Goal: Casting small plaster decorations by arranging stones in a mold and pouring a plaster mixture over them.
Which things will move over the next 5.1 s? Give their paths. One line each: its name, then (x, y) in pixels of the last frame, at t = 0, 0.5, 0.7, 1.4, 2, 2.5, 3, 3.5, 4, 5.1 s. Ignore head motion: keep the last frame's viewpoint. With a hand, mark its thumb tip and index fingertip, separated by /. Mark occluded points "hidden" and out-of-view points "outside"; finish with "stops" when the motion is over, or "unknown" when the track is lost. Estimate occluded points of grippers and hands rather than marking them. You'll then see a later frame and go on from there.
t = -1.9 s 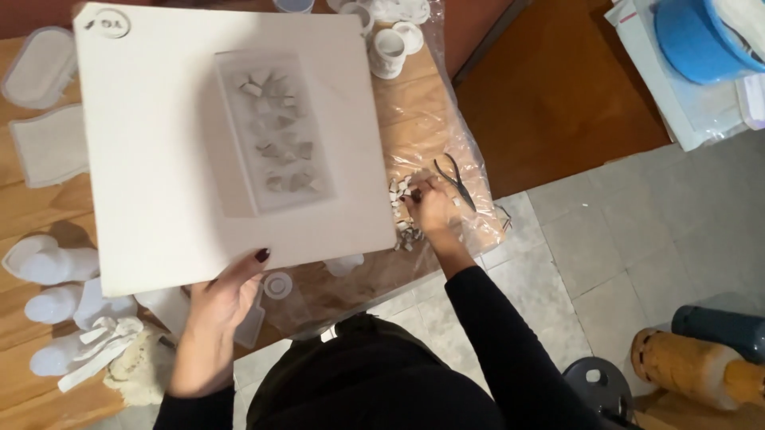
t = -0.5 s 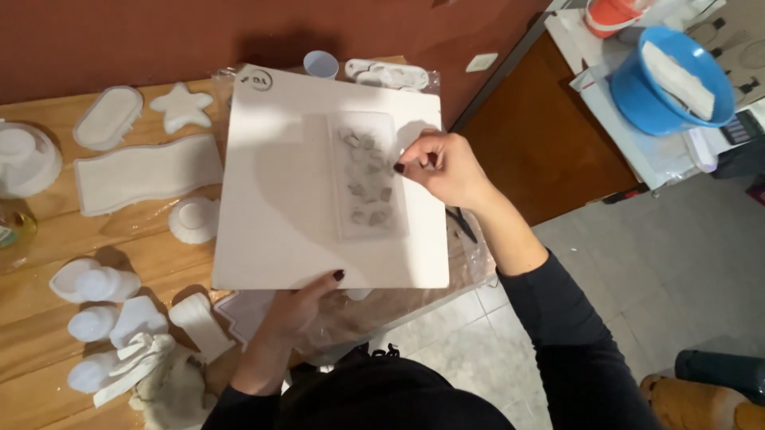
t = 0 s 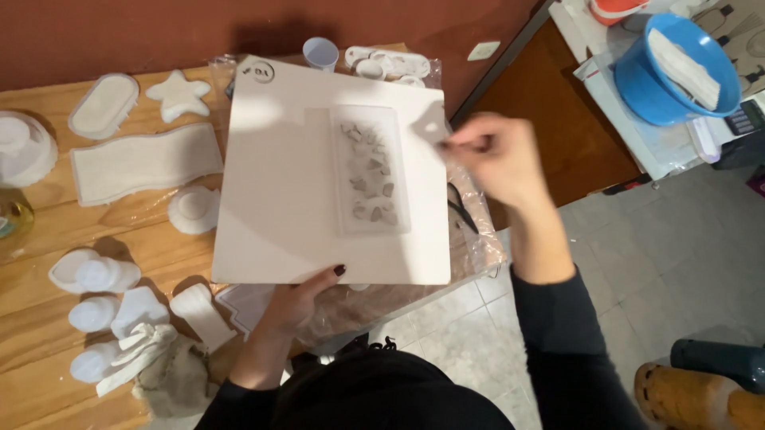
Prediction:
white square board: (333, 179) (245, 162) (249, 169) (258, 170) (311, 178) (310, 182) (269, 169) (299, 175) (331, 192) (287, 224)
rectangular translucent mold: (369, 171) (284, 150) (282, 153) (296, 160) (340, 169) (343, 176) (304, 164) (332, 170) (362, 184) (318, 203)
small pale stone chip: hidden hidden (429, 236) (418, 238) (400, 196) hidden hidden hidden hidden hidden
small pale stone chip: hidden hidden hidden hidden hidden hidden (437, 251) (436, 241) (374, 171) hidden
left hand: (333, 273)/(336, 260) (268, 269)/(260, 244) (266, 272)/(255, 240) (276, 275)/(266, 245) (313, 276)/(314, 260) (314, 280)/(320, 273) (282, 276)/(276, 248) (300, 279)/(298, 262) (334, 284)/(335, 268) (306, 329)/(306, 311)
right hand: (453, 154)/(453, 150) (438, 246)/(436, 242) (437, 236)/(434, 230) (422, 237)/(423, 234) (416, 200)/(414, 191) (490, 175)/(488, 172) (441, 249)/(440, 244) (440, 239)/(441, 237) (386, 169)/(383, 160) (420, 124)/(419, 121)

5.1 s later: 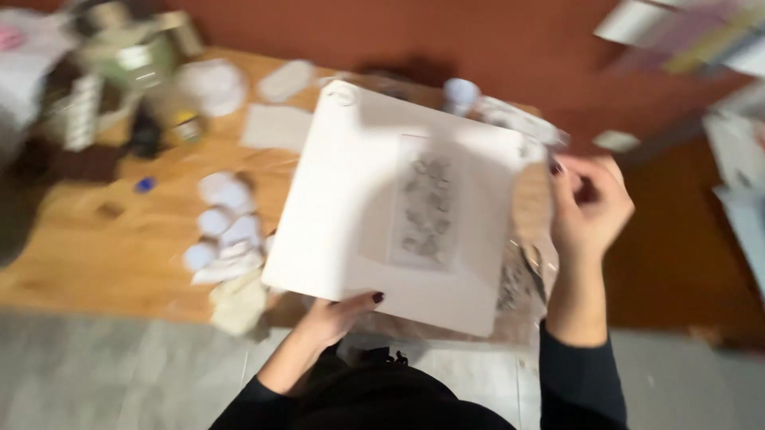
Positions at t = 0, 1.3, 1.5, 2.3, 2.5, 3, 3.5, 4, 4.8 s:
white square board: (394, 209) outside outside outside outside outside outside outside outside
rectangular translucent mold: (427, 203) outside outside outside outside outside outside outside outside
black-handled spoon: hidden outside outside (17, 156) (60, 192) outside outside outside outside
gray plaster bucket: (10, 209) (10, 209) (13, 161) (129, 166) (174, 176) stops
left hand: (370, 302)/(376, 288) outside outside outside outside outside outside outside outside
right hand: (557, 169)/(559, 166) (18, 148)/(5, 140) (41, 161)/(44, 159) (94, 163)/(98, 162) (118, 197)/(128, 191) (65, 176)/(70, 175) (18, 107)/(35, 99) outside outside

